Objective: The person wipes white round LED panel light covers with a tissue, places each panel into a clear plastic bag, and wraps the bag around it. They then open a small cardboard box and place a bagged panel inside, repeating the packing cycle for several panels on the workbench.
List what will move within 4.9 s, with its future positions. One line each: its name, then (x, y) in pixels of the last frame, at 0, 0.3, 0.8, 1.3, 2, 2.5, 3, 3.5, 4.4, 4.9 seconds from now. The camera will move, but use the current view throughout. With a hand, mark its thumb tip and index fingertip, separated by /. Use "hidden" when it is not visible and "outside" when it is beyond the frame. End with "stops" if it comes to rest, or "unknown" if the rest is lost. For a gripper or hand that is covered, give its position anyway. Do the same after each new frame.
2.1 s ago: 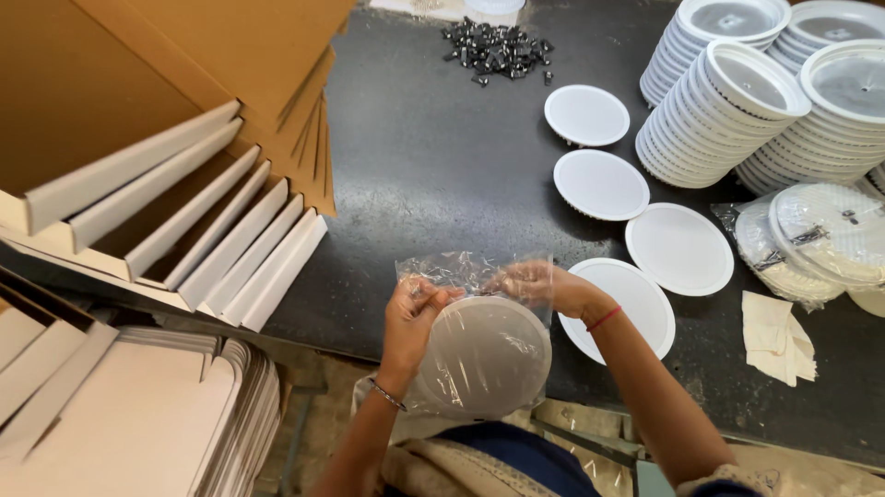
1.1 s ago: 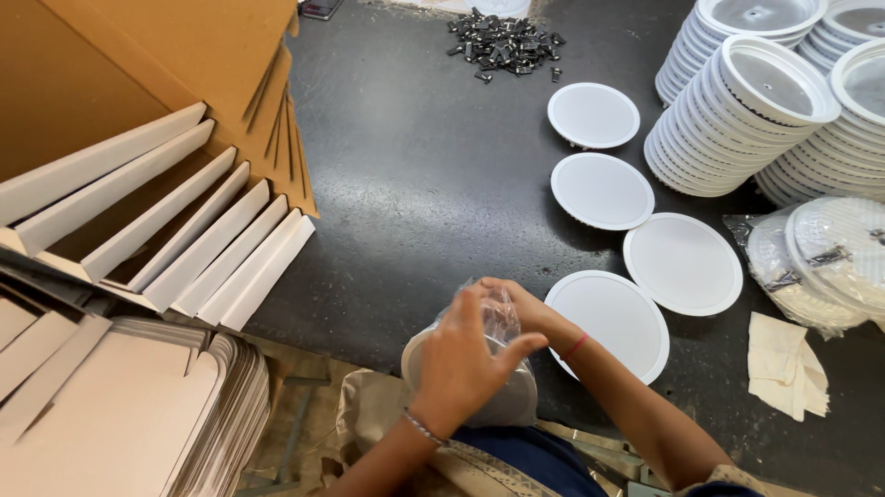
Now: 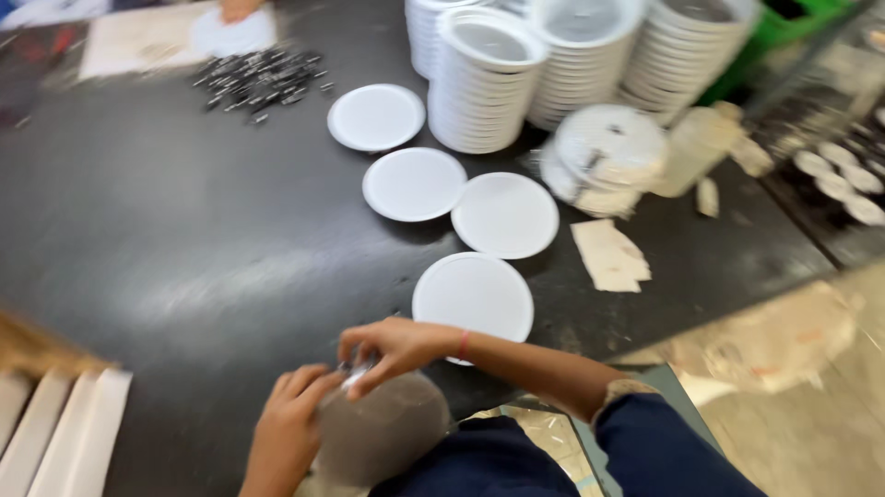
bagged round LED panel: (384, 425) (392, 412) (656, 261) (692, 239) hidden hidden (683, 236) stops
clear plastic bag: hidden hidden hidden hidden hidden hidden outside (441, 457) (559, 356) (432, 361)
left hand: (311, 404)/(336, 376) (235, 370)/(235, 354) (319, 364)/(320, 355) (333, 390)/(331, 375) outside (358, 493)/outside outside/(364, 462) (389, 474)/(354, 422) unknown
right hand: (353, 392)/(348, 366) (400, 359)/(398, 339) (701, 301)/(709, 294) (705, 279)/(724, 277) outside outside outside (524, 463)/(511, 448) (593, 428)/(554, 410) unknown

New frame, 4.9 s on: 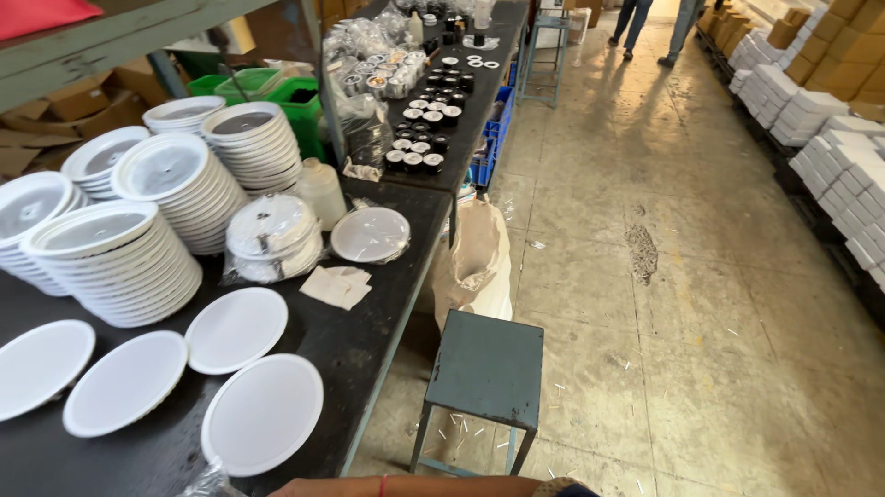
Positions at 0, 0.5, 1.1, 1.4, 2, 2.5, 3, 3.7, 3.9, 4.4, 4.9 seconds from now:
white round LED panel: (263, 414) (263, 414) (263, 414) (263, 414) (263, 414) (263, 414) (263, 414) (249, 410) (285, 437) outside outside
clear plastic bag: (258, 466) outside outside outside outside outside outside outside outside outside outside

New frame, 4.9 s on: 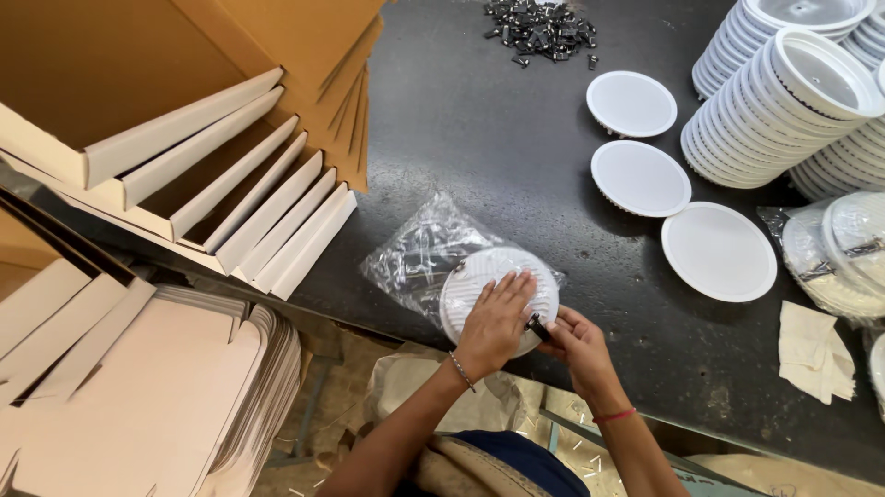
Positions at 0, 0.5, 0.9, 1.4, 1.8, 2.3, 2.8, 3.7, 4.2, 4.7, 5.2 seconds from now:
white round LED panel: (499, 301) (465, 289) (436, 267) (437, 266) (495, 313) (525, 343) (528, 344) (523, 345) (540, 350) (770, 360) outside
clear plastic bag: (436, 262) (424, 265) (430, 271) (436, 268) (495, 283) (526, 323) (533, 325) (529, 330) (554, 338) (766, 360) outside
left hand: (529, 311)/(533, 281) (511, 308)/(521, 279) (484, 357)/(473, 291) (454, 309)/(461, 303) (436, 248)/(444, 259) (468, 255)/(485, 263) (512, 265)/(508, 254) (536, 289)/(527, 273) (504, 305)/(525, 299) (476, 302)/(481, 259) (470, 324)/(474, 280)
right hand: (549, 323)/(540, 307) (521, 308)/(513, 292) (484, 283)/(477, 274) (485, 288)/(478, 279) (596, 261)/(584, 250) (545, 293)/(526, 288) (534, 278)/(528, 293) (535, 282)/(525, 299) (524, 316)/(529, 306) (822, 408)/(838, 377) outside

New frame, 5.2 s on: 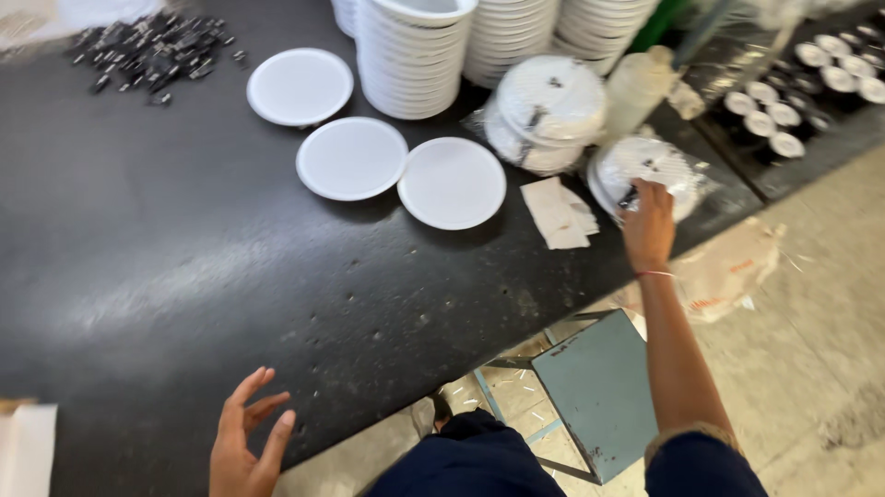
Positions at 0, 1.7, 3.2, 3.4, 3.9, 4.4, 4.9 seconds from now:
white round LED panel: (646, 179) hidden (626, 188) stops
clear plastic bag: (650, 179) hidden (581, 230) stops
clear plastic bag: hidden hidden (299, 338) (316, 341) (350, 347) (298, 332) (262, 352)
left hand: (289, 417)/(260, 373) (372, 466)/(371, 456) (217, 402)/(164, 378) (237, 394)/(200, 375) (266, 378)/(237, 358) (202, 373)/(175, 364) (214, 335)/(172, 312)
right hand: (621, 213)/(632, 184) (469, 466)/(461, 452) (393, 278)/(390, 281) (389, 321)/(373, 318) (311, 358)/(282, 318) (282, 368)/(257, 314) (346, 373)/(326, 312)

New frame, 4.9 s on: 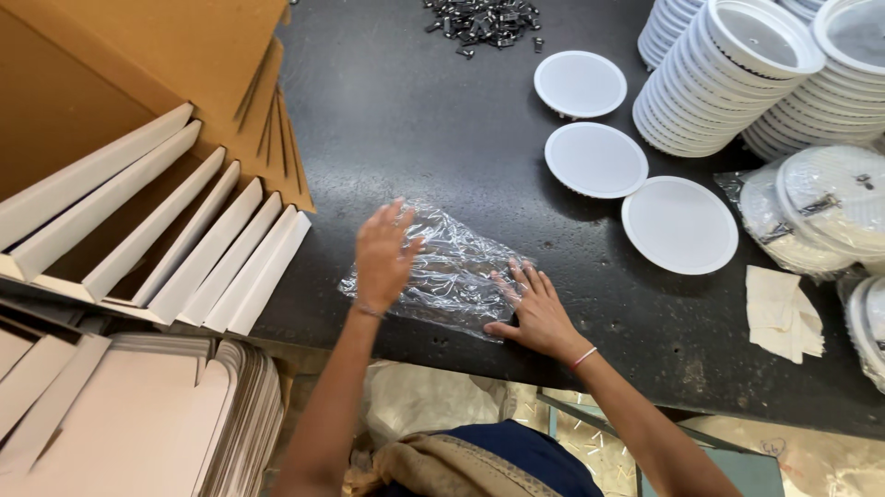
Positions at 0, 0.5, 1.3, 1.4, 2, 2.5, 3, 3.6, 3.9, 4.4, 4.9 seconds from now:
white round LED panel: (679, 225) (679, 225) (679, 225) (676, 226) (599, 323) (495, 315) (445, 277) (419, 246) (422, 245) (477, 333) (492, 352)
clear plastic bag: (440, 272) (434, 271) (429, 263) (429, 263) (431, 263) (419, 256) (412, 249) (425, 253) (427, 248) (482, 305) (492, 333)
left hand: (421, 238)/(406, 205) (486, 265)/(453, 220) (489, 292)/(487, 263) (491, 292)/(488, 264) (504, 283)/(501, 266) (508, 303)/(506, 278) (481, 290)/(484, 265) (422, 329)/(415, 256) (444, 294)/(456, 279) (441, 266)/(440, 268) (471, 282)/(468, 284)
right hand: (486, 329)/(496, 272) (539, 321)/(541, 295) (669, 272)/(670, 240) (681, 271)/(677, 241) (677, 311)/(663, 304) (556, 315)/(542, 309) (488, 285)/(479, 275) (459, 248)/(456, 237) (461, 251)/(453, 240) (554, 256)/(539, 248) (504, 301)/(496, 299)

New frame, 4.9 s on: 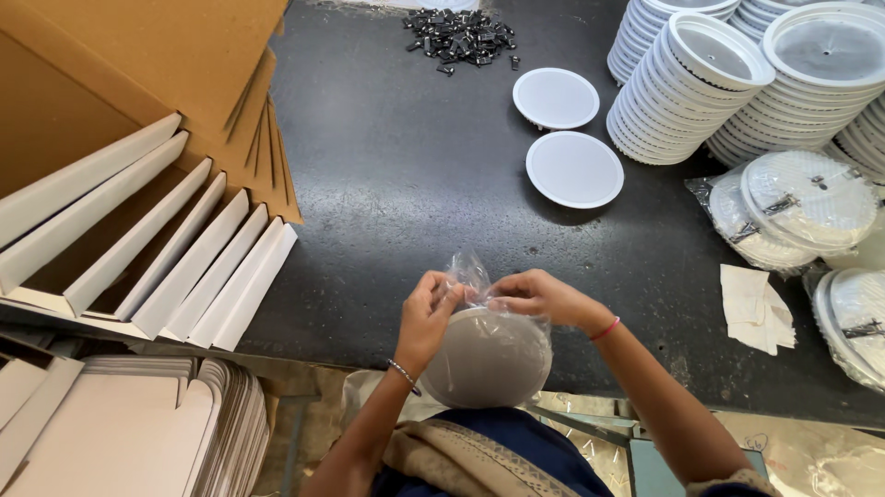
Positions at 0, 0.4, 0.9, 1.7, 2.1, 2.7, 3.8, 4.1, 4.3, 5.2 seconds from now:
white round LED panel: (484, 356) (485, 355) (476, 360) (476, 356) (478, 357) (468, 362) (662, 275) (662, 275) (670, 276) (722, 281)
clear plastic bag: (483, 338) (485, 340) (483, 353) (476, 346) (478, 348) (470, 357) (656, 269) (656, 269) (667, 269) (721, 278)
white tissue: (755, 309) (755, 309) (755, 309) (755, 309) (755, 309) (755, 309) (742, 305) (729, 302) (777, 317) (625, 268)
left hand: (461, 287)/(458, 289) (478, 280)/(467, 271) (524, 296)/(496, 275) (471, 302)/(474, 299) (484, 308)/(475, 302) (469, 295)/(458, 296) (474, 328)/(470, 306) (610, 297)/(591, 258) (633, 291)/(617, 247) (335, 369)/(323, 365)
right hand: (494, 305)/(486, 304) (483, 285)/(476, 290) (478, 294)/(472, 292) (483, 288)/(479, 292) (483, 287)/(480, 294) (479, 312)/(479, 303) (746, 313)/(753, 316) (736, 298)/(760, 298) (785, 313)/(807, 325) (556, 337)/(547, 343)

